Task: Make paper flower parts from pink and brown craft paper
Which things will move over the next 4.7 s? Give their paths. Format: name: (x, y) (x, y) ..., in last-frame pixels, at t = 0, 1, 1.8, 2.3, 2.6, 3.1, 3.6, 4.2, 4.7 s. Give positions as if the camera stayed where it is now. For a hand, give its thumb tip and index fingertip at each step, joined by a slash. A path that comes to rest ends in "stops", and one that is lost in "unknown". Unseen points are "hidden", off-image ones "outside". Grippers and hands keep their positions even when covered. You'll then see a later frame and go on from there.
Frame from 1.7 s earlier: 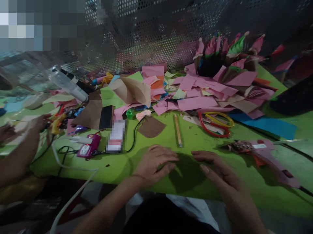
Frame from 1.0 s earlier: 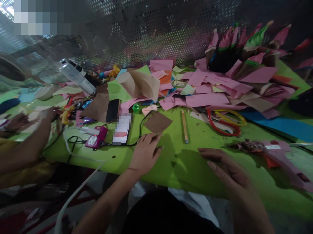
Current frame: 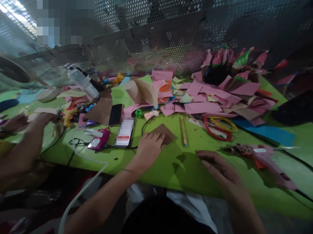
small brown craft paper piece: (163, 134) (167, 118) (172, 125) (172, 119) (171, 120) (175, 123) (178, 125) (180, 126) (182, 123)
left hand: (163, 144)/(164, 136) (165, 120)/(165, 115) (170, 128)/(172, 110) (169, 119)/(170, 123) (171, 122)/(170, 125) (173, 132)/(180, 122) (177, 131)/(184, 123) (174, 132)/(182, 130) (179, 130)/(178, 130)
right hand: (202, 162)/(197, 157) (180, 125)/(171, 119) (180, 126)/(181, 125) (178, 129)/(182, 119) (183, 133)/(176, 125) (180, 127)/(182, 129) (181, 126)/(184, 129) (180, 126)/(187, 118) (184, 121)/(190, 124)

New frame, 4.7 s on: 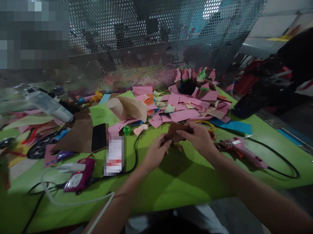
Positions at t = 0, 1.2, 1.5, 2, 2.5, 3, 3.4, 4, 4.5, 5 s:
small brown craft paper piece: (176, 133) (174, 139) (176, 139) (178, 139) (175, 130) (177, 131) (172, 131) (176, 132) (176, 133) (178, 130)
left hand: (174, 140)/(172, 141) (164, 132)/(165, 144) (168, 134)/(166, 146) (168, 137)/(164, 148) (166, 135)/(164, 144) (171, 139)/(168, 147) (166, 138)/(166, 144) (168, 137)/(166, 146) (168, 137)/(165, 145) (164, 134)/(165, 142)
right hand: (176, 130)/(182, 133) (184, 135)/(182, 133) (185, 136)/(182, 133) (186, 137)/(182, 136) (182, 126)/(178, 122) (173, 134)/(172, 131) (175, 131)/(175, 129) (173, 134)/(173, 137) (177, 130)/(177, 135) (182, 124)/(181, 128)

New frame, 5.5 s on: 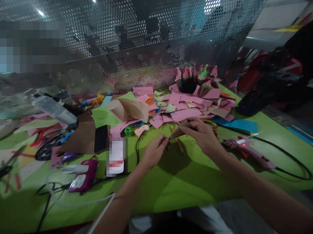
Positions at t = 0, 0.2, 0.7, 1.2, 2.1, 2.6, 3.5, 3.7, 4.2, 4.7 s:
small brown craft paper piece: (178, 133) (177, 133) (176, 134) (174, 133) (177, 136) (173, 135) (176, 134) (174, 136) (173, 135) (162, 131)
left hand: (168, 138)/(168, 146) (168, 138)/(168, 147) (173, 143)/(174, 142) (172, 139)/(169, 145) (172, 143)/(173, 147) (173, 139)/(169, 144) (171, 141)/(173, 140) (172, 141)/(170, 143) (170, 138)/(168, 140) (161, 132)/(160, 134)
right hand: (180, 127)/(179, 131) (180, 127)/(180, 132) (175, 134)/(176, 140) (172, 139)/(174, 131) (179, 130)/(179, 131) (171, 139)/(173, 139) (177, 132)/(182, 134) (173, 137)/(177, 139) (170, 141)/(176, 142) (187, 121)/(188, 126)

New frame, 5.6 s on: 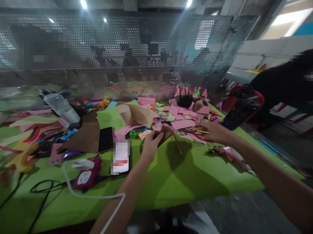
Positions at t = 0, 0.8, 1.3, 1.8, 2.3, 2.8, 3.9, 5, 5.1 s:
small brown craft paper piece: (166, 133) (167, 131) (168, 133) (168, 133) (169, 134) (169, 136) (172, 144) (175, 141) (175, 141)
scissors with red and yellow handles: (200, 133) (191, 140) (188, 144) (188, 144) (190, 144) (192, 145) hidden (187, 135) (188, 135)
left hand: (165, 133)/(163, 135) (166, 132)/(164, 136) (167, 133)/(164, 137) (167, 134)/(165, 137) (168, 134)/(166, 137) (169, 136)/(167, 138) (174, 143)/(171, 145) (178, 147)/(176, 140) (178, 148)/(175, 139)
right hand: (204, 135)/(194, 127) (189, 148)/(185, 141) (183, 147)/(178, 141) (183, 149)/(181, 143) (184, 152)/(184, 146) (187, 154)/(186, 145) unknown

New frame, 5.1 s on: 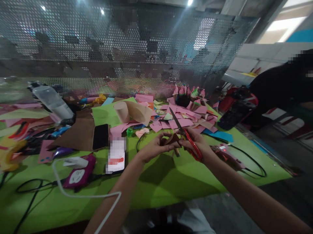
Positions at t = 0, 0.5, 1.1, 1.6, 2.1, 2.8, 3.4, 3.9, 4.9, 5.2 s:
small brown craft paper piece: (173, 140) (171, 141) (171, 142) (171, 141) (171, 142) (171, 137) (172, 137) (169, 134) (171, 136) (171, 136)
scissors with red and yellow handles: (186, 135) (192, 139) (188, 145) (188, 146) (191, 148) (190, 135) (187, 133) (191, 142) (190, 145) (190, 145)
left hand: (176, 147)/(173, 138) (172, 138)/(172, 136) (173, 139)/(173, 138) (172, 139)/(172, 139) (172, 139)/(171, 140) (165, 131)/(170, 141) (174, 139)/(172, 141) (170, 135)/(169, 137) stops
right hand: (177, 141)/(176, 132) (184, 145)/(184, 136) (181, 150)/(183, 152) (179, 150)/(186, 152) (182, 151)/(184, 149) (178, 144)/(181, 133) (175, 139)/(178, 129) (184, 149)/(181, 139) (181, 150)/(181, 147) (181, 150)/(181, 147)

